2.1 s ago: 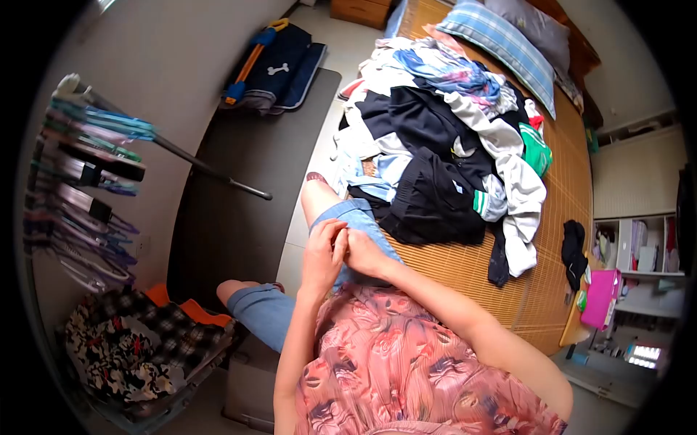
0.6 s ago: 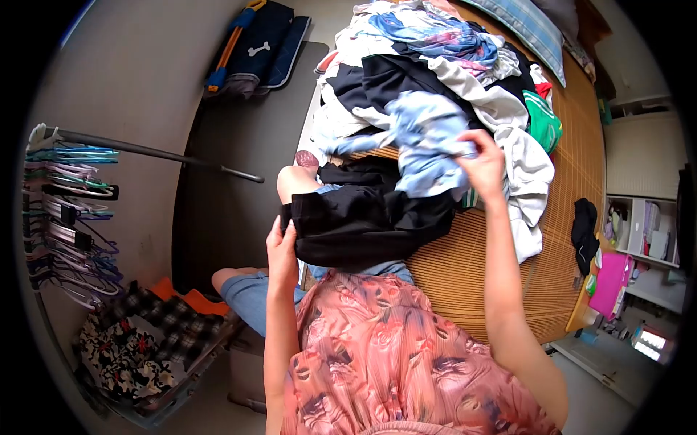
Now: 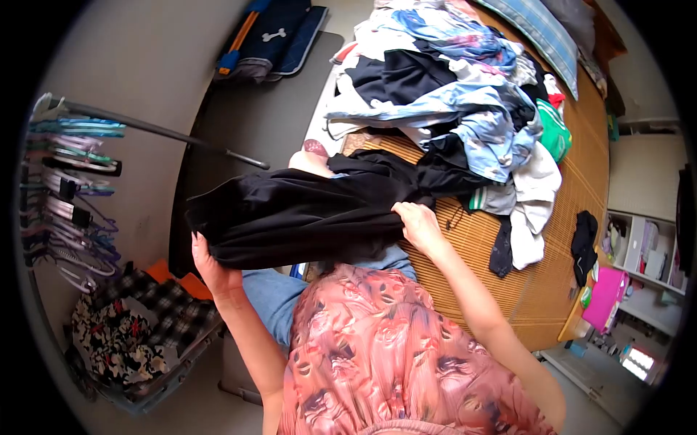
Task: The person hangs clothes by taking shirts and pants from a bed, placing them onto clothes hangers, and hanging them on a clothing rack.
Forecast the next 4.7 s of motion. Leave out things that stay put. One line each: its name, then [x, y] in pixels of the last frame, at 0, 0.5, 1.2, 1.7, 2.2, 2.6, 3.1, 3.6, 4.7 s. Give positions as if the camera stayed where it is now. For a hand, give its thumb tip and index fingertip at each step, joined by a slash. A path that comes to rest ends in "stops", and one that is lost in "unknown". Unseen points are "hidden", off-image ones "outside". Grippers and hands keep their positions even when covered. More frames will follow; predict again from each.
black pants: [310, 215] [262, 250] [162, 321] [209, 303] [266, 267] [205, 290] [166, 293] [170, 271] [176, 267]
left hand: [198, 230]/[201, 209] [164, 299]/[169, 278] [156, 348]/[152, 323] [250, 289]/[236, 269] [273, 287]/[262, 273] [186, 303]/[183, 296] [151, 301]/[145, 296] [154, 288]/[150, 283] [153, 267]/[147, 258]
right hand: [407, 228]/[395, 205] [317, 253]/[286, 239] [207, 257]/[189, 252] [250, 282]/[239, 258] [309, 214]/[294, 205] [270, 207]/[245, 174] [205, 156]/[167, 184] [187, 183]/[153, 199] [214, 147]/[210, 124]

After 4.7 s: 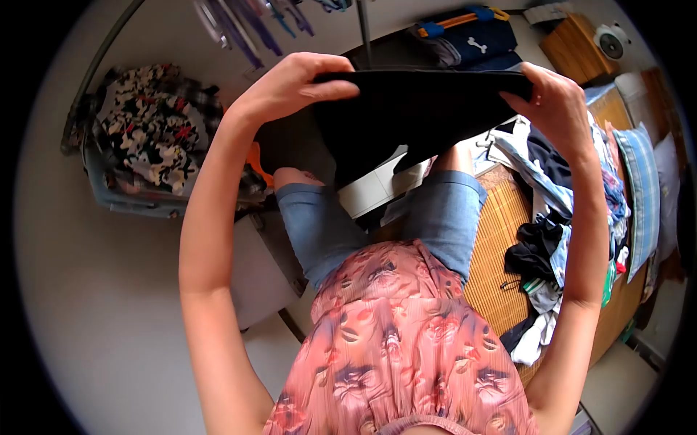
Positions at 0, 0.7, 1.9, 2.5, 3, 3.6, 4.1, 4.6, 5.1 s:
black pants: [408, 114] [369, 153] [358, 114] [377, 193] [364, 211] [364, 210] [339, 210] [264, 212] [266, 204]
left hand: [354, 90]/[345, 79] [367, 148]/[363, 131] [265, 119]/[272, 98] [325, 235]/[324, 215] [292, 222]/[288, 208] [290, 233]/[299, 208] [276, 232]/[271, 209] [257, 215]/[246, 191] [259, 204]/[246, 181]
right hand: [508, 91]/[526, 82] [374, 138]/[366, 117] [469, 97]/[457, 78] [470, 213]/[472, 205] [427, 238]/[431, 218] [453, 237]/[462, 226] [434, 196]/[440, 185] [249, 65]/[240, 51] [253, 40]/[258, 32]

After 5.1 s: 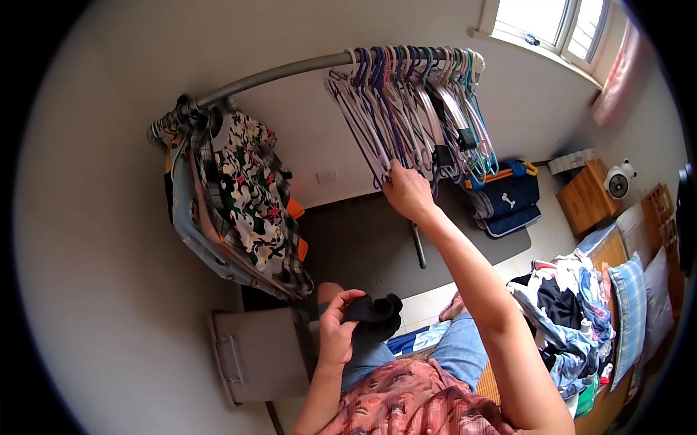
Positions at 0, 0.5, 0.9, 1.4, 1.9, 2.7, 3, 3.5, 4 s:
black pants: [372, 315] [378, 314] [389, 311] [397, 303] [418, 312] [479, 326] [441, 337] [457, 277] [485, 245]
purple clothes hanger: [372, 120] [383, 113] [399, 179] [446, 278] [498, 294] [509, 313] [470, 322] [482, 277] [532, 209]
left hand: [364, 313]/[361, 293] [365, 316]/[365, 294] [370, 312]/[371, 290] [375, 292]/[374, 272] [397, 302]/[396, 279] [465, 324]/[453, 290] [447, 344]/[427, 323] [455, 263]/[451, 261] [434, 272]/[434, 259]
right hand: [389, 178]/[394, 173] [403, 162]/[410, 163] [430, 249]/[432, 244] [475, 342]/[475, 340] [501, 315]/[505, 305] [487, 340]/[504, 325] [446, 344]/[460, 330] [468, 306]/[474, 297] [538, 255]/[550, 256]

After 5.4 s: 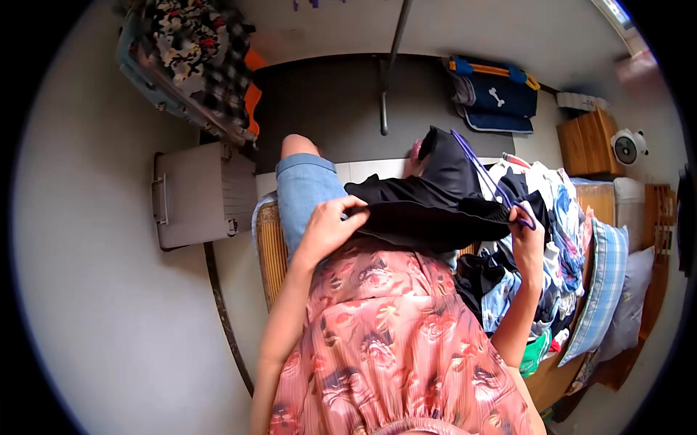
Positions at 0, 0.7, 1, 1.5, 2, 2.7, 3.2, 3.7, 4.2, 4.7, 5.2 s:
black pants: [430, 207] [430, 172] [431, 168] [444, 151] [440, 154] [446, 154] [445, 142] [433, 92] [426, 67] [385, 63] [384, 69]
purple clothes hanger: [495, 185] [477, 197] [488, 193] [480, 176] [481, 181] [448, 118] [406, 93] [382, 36] [394, 45] [405, 41] [472, 21]
left hand: [363, 213]/[361, 206] [392, 172]/[386, 156] [379, 156]/[372, 143] [413, 165]/[408, 147] [398, 192]/[392, 172] [402, 141]/[400, 134] [377, 111]/[373, 107] [324, 55]/[324, 47] [328, 63]/[337, 45] [347, 55]/[349, 50] [289, 48]/[313, 65]
right hand: [512, 221]/[514, 217] [519, 214]/[517, 204] [536, 209]/[534, 203] [483, 188]/[482, 178] [492, 185]/[490, 179] [482, 137]/[501, 122] [391, 178]/[385, 159] [487, 82]/[489, 75] [490, 46]/[494, 38] [452, 57]/[447, 28] [476, 13]/[469, 16]

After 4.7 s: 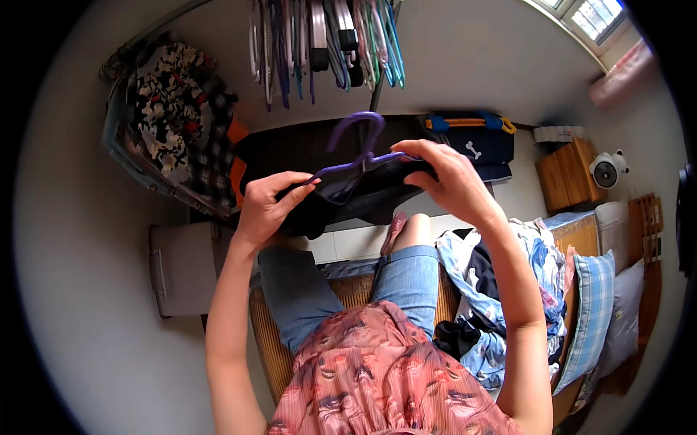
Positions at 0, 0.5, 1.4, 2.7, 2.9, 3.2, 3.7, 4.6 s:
black pants: [343, 196] [344, 197] [350, 199] [360, 186] [370, 190] [389, 195] [362, 191] [355, 192]
purple clothes hanger: [362, 169] [426, 138] [429, 153] [419, 129] [399, 134] [366, 150] [315, 159] [306, 163]
left hand: [310, 187]/[312, 179] [260, 174]/[285, 179] [263, 184]/[269, 182] [276, 163]/[278, 161] [315, 168]/[307, 149] [356, 170]/[344, 161] [288, 158]/[290, 152] [296, 167]/[298, 160]
right hand: [406, 180]/[401, 149] [430, 129]/[424, 131] [432, 145]/[432, 148] [422, 114]/[419, 115] [402, 120]/[396, 117] [351, 161]/[359, 143] [424, 164]/[419, 148] [423, 138]/[425, 124]

